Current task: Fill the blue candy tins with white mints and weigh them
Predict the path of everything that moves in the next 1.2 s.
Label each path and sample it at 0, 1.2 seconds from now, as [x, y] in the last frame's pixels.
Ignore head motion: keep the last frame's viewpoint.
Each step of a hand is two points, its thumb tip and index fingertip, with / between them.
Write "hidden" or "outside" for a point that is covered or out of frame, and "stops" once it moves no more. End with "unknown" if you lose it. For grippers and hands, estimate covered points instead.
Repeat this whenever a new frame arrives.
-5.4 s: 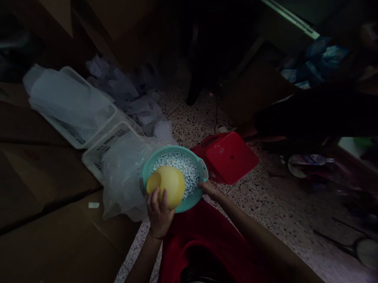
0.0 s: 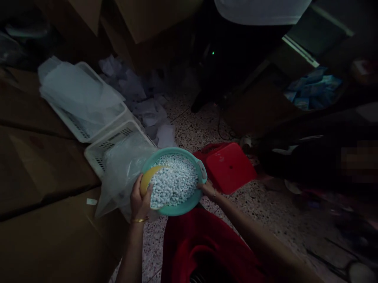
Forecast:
small yellow bowl: [155, 183] [173, 175]
left hand: [151, 183]/[143, 173] [175, 187]/[168, 169]

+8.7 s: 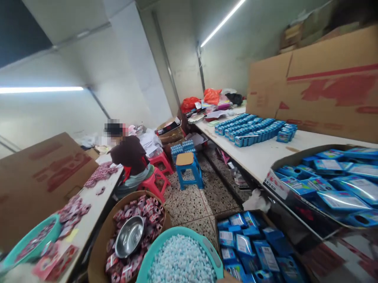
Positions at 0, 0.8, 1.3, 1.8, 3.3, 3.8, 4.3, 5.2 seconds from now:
teal plastic basin of mints: [180, 263] [216, 177] [226, 152] [249, 151] [266, 144] stops
narrow metal scoop: hidden [245, 128] [245, 128] [245, 128] [253, 133] [250, 132] [247, 134] [260, 135]
blue candy tin: hidden hidden hidden hidden [310, 161] [288, 130] [275, 128] [281, 132]

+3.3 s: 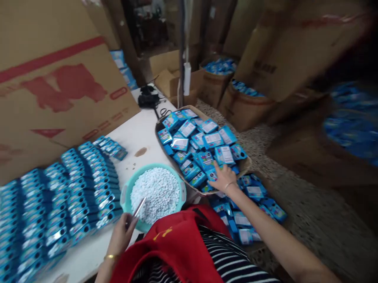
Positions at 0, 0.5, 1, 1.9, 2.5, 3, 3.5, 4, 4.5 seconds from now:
narrow metal scoop: [138, 210] [130, 213] [130, 217] [142, 196] [142, 189] [141, 186] [140, 189] [139, 192] [145, 182]
blue candy tin: [207, 164] [180, 172] [169, 186] [165, 176] [157, 181] [158, 181] [163, 172] [158, 176] [154, 179]
left hand: [138, 219]/[133, 221] [126, 219]/[124, 220] [125, 221]/[125, 223] [141, 199]/[142, 194] [139, 193]/[140, 190] [129, 194]/[131, 193] [147, 195]/[149, 191] [136, 193]/[137, 189] [130, 188]/[135, 189]
right hand: [211, 182]/[216, 163] [184, 166]/[180, 166] [171, 175]/[165, 180] [166, 183]/[168, 174] [166, 184]/[158, 178] [165, 183]/[158, 177] [165, 177]/[166, 170] [165, 179]/[160, 174] [163, 182]/[156, 176]

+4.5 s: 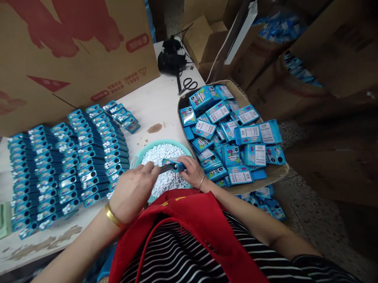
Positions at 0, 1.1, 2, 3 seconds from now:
narrow metal scoop: [165, 168] [156, 175] hidden [164, 170]
blue candy tin: [173, 165] [174, 165] [181, 157] [170, 167]
right hand: [182, 170]/[176, 162] [183, 170]/[177, 162] [186, 163]/[185, 156] [179, 171]/[172, 163]

